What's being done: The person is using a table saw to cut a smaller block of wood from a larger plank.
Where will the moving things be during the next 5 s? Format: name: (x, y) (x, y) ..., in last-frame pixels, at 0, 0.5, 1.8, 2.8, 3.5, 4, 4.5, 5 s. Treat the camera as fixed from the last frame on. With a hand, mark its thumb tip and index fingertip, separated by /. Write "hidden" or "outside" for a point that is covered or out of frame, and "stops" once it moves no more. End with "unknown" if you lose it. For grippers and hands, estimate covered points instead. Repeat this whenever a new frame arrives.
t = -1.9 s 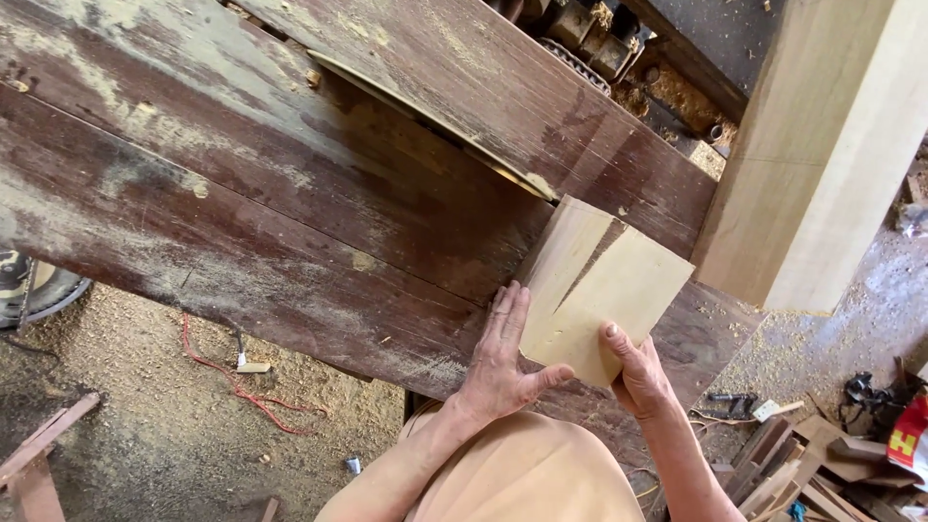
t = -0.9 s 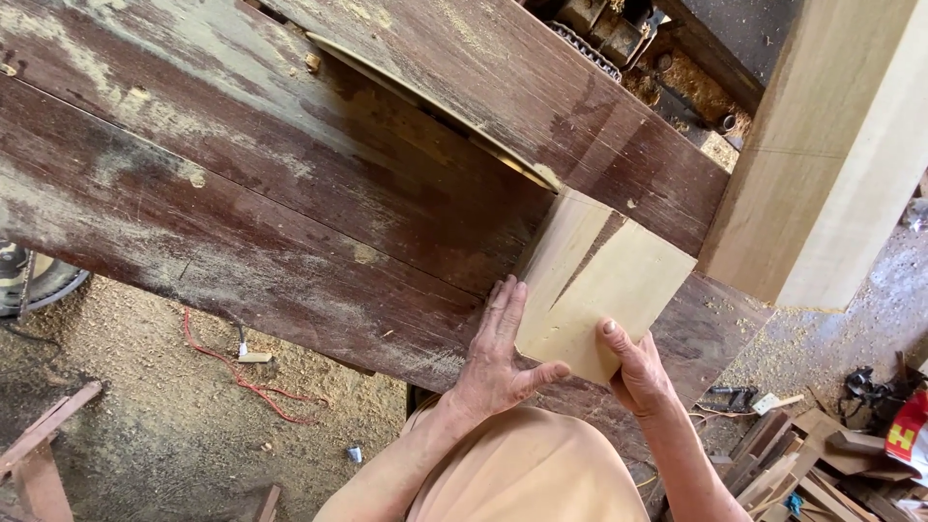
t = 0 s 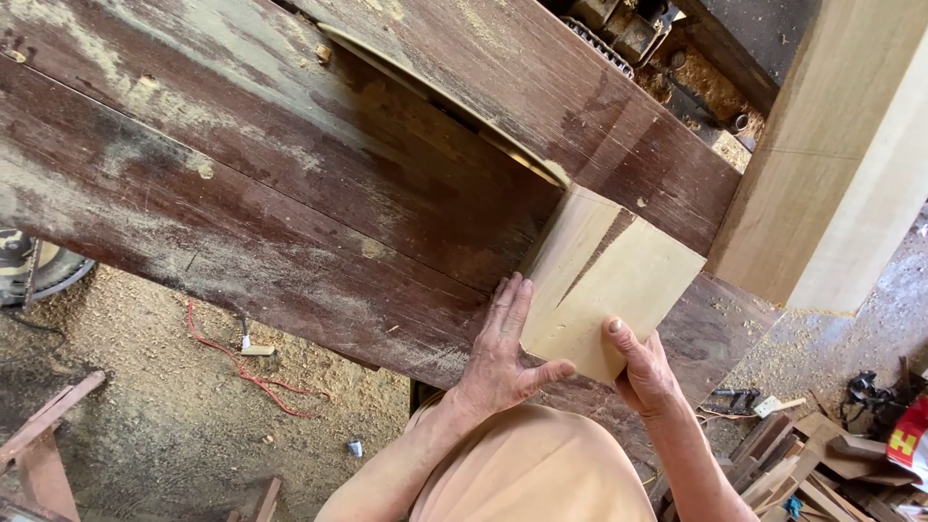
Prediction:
pale wooden block: (609, 283) (608, 285) (613, 277) (605, 277) (600, 277) (600, 276) (589, 290) (610, 269)
left hand: (573, 374)/(531, 284) (575, 372)/(528, 283) (565, 373)/(516, 278) (556, 368)/(511, 271) (546, 359)/(506, 266) (544, 358)/(506, 265) (535, 361)/(510, 283) (607, 339)/(575, 281)
right hand: (610, 321)/(607, 313) (606, 313)/(599, 307) (630, 313)/(630, 302) (617, 320)/(616, 305) (608, 319)/(599, 304) (608, 318)/(598, 307) (581, 309)/(574, 298) (617, 328)/(589, 284)

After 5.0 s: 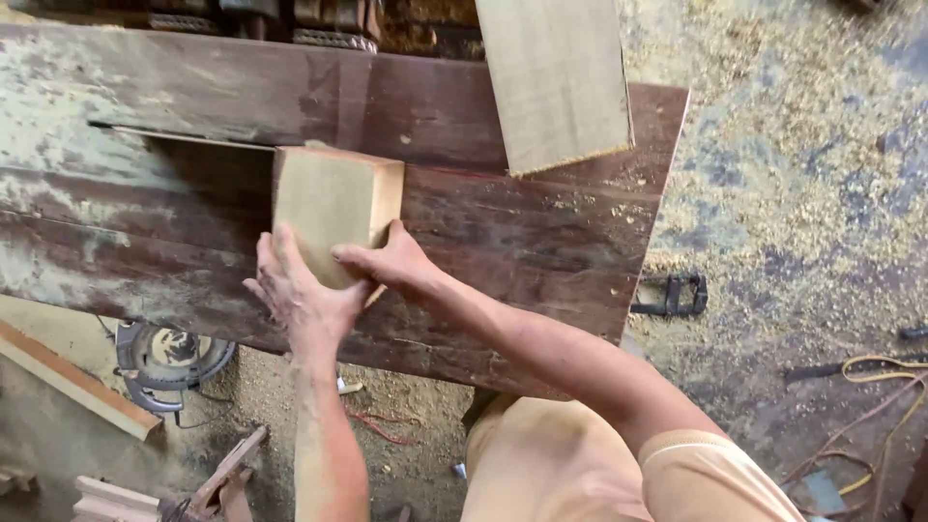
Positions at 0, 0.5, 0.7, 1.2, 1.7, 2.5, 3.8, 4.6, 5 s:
pale wooden block: (336, 215) (341, 205) (341, 203) (339, 197) (330, 197) (317, 196) (299, 193) (288, 187) (283, 191)
left hand: (378, 279)/(282, 233) (351, 265)/(289, 233) (347, 259)/(287, 226) (340, 246)/(288, 221) (334, 249)/(282, 225) (326, 243)/(270, 222) (309, 242)/(249, 220) (305, 235)/(238, 213) (305, 242)/(235, 217)
right hand: (329, 260)/(380, 237) (342, 252)/(388, 235) (333, 247)/(386, 233) (305, 233)/(369, 228) (297, 236)/(354, 231) (295, 243)/(344, 240) (275, 241)/(329, 238) (282, 233)/(305, 228) (275, 233)/(305, 229)

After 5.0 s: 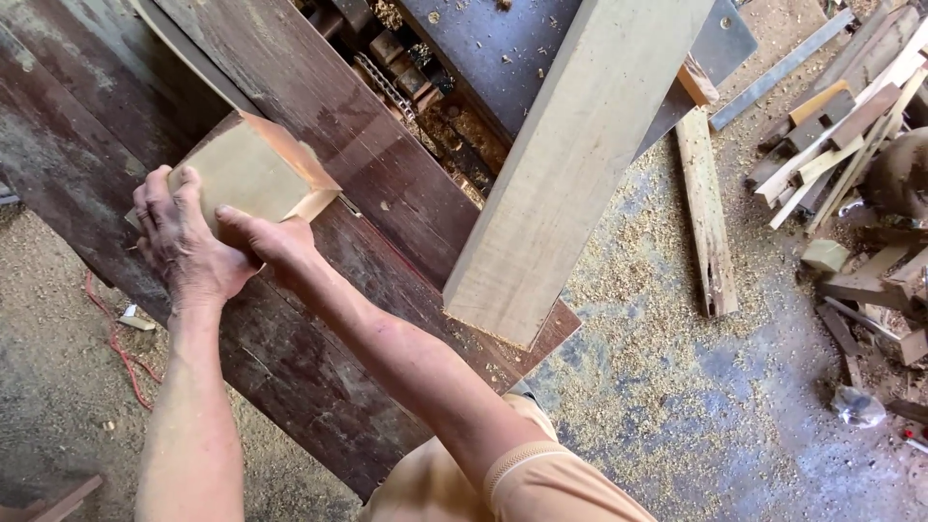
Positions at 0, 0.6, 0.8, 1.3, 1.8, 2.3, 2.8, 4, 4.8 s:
pale wooden block: (254, 175) (249, 172) (248, 170) (243, 167) (237, 161) (231, 156) (226, 149) (217, 138) (204, 129)
left hand: (238, 227)/(191, 171) (234, 222)/(186, 166) (233, 219)/(185, 164) (230, 216)/(180, 162) (225, 212)/(176, 156) (216, 207)/(171, 152) (217, 202)/(166, 145) (204, 191)/(149, 127) (191, 178)/(139, 118)
right hand: (218, 211)/(246, 212) (214, 207)/(246, 209) (213, 205)/(244, 206) (210, 203)/(244, 195) (207, 197)/(245, 190) (201, 192)/(239, 195) (197, 187)/(229, 190) (177, 170)/(217, 185) (168, 160)/(207, 174)

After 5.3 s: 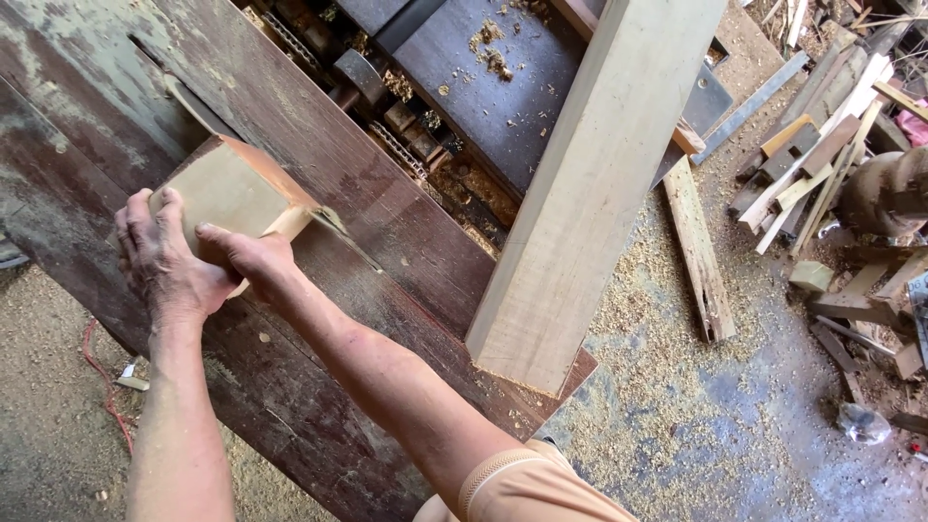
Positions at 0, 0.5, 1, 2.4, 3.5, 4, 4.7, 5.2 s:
pale wooden block: (232, 200) (225, 195) (212, 190) (185, 169) (390, 364) (364, 469) (376, 471) (389, 461)
thin reddish-brown wood offcut: hidden hidden hidden hidden (424, 334) (408, 417) (442, 396) (633, 415)
left hand: (218, 247)/(175, 194) (210, 244)/(166, 189) (199, 235)/(151, 180) (177, 209)/(125, 153) (394, 410)/(341, 362) (345, 487)/(334, 438) outside/(333, 452) (369, 519)/(354, 411)
right hand: (199, 229)/(229, 237) (189, 223)/(217, 234) (180, 216)/(211, 222) (150, 188)/(186, 206) (397, 431)/(409, 388) (441, 468)/(432, 401) (483, 414)/(483, 411) (530, 489)/(518, 465)

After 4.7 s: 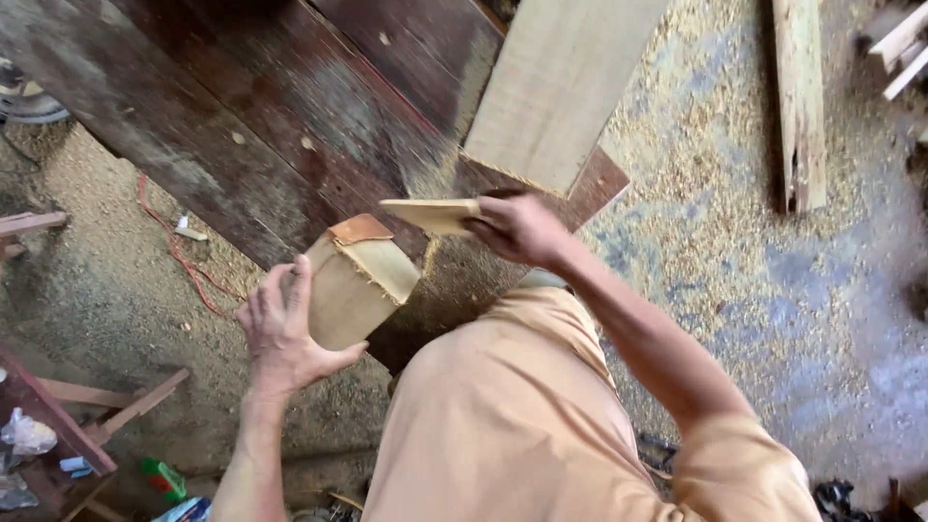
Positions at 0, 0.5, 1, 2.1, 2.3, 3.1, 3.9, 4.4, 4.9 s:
pale wooden block: (355, 283) (367, 273) (350, 214) (291, 79) (287, 73) (279, 58) (267, 48) (251, 40) (231, 26)
thin reddish-brown wood offcut: (431, 215) (659, 244) hidden (737, 221) stops
narrow thin wood offcut: hidden hidden hidden hidden hidden hidden (333, 18) (320, 5) outside
left hand: (361, 344)/(303, 255) (344, 323)/(327, 218) (358, 283)/(311, 196) (296, 177)/(239, 61) (297, 173)/(235, 52) (288, 164)/(224, 30) (280, 154)/(208, 17) (266, 144)/(188, 1) (249, 137)/outside
right hand: (472, 231)/(473, 229) (519, 312)/(512, 292) (334, 241)/(355, 255) (255, 108)/(340, 131) (252, 104)/(338, 130) (252, 90)/(343, 116) (237, 80)/(341, 110) (218, 72)/(330, 99) (198, 53)/(317, 86)

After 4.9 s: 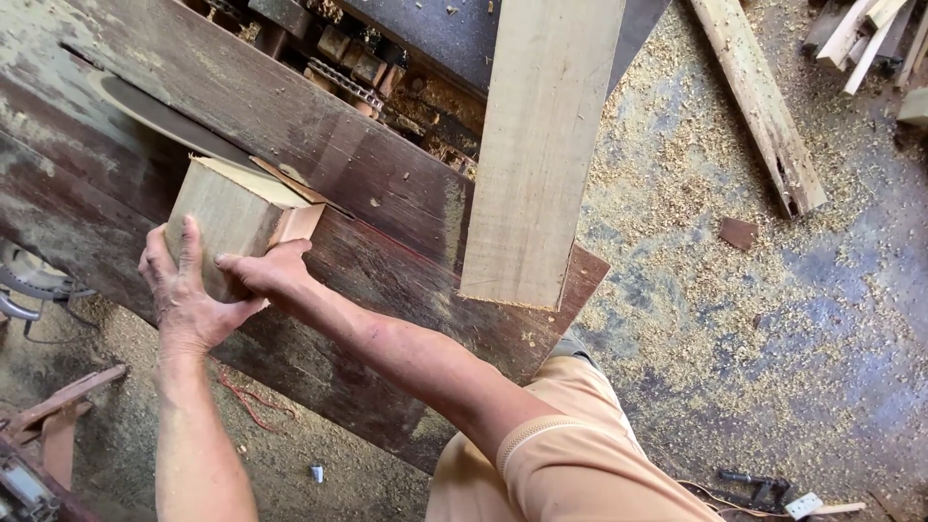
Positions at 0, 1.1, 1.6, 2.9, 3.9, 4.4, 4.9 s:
pale wooden block: (239, 225) (210, 204) (342, 360) (375, 390) (385, 393) (394, 380) (398, 395)
narrow thin wood offcut: (289, 181) (285, 155) (285, 155) (419, 325) (561, 386) (649, 423) hidden
left hand: (266, 300)/(189, 220) (237, 286)/(154, 196) (365, 425)/(299, 370) (405, 449)/(330, 416) (420, 440)/(343, 404) (407, 467)/(379, 441) outside/(451, 512)
right hand: (217, 259)/(314, 241) (179, 244)/(282, 223) (383, 329)/(377, 330) (448, 293)/(454, 310) (545, 392)/(542, 355) (485, 447)/(461, 418) (558, 431)/(530, 402)

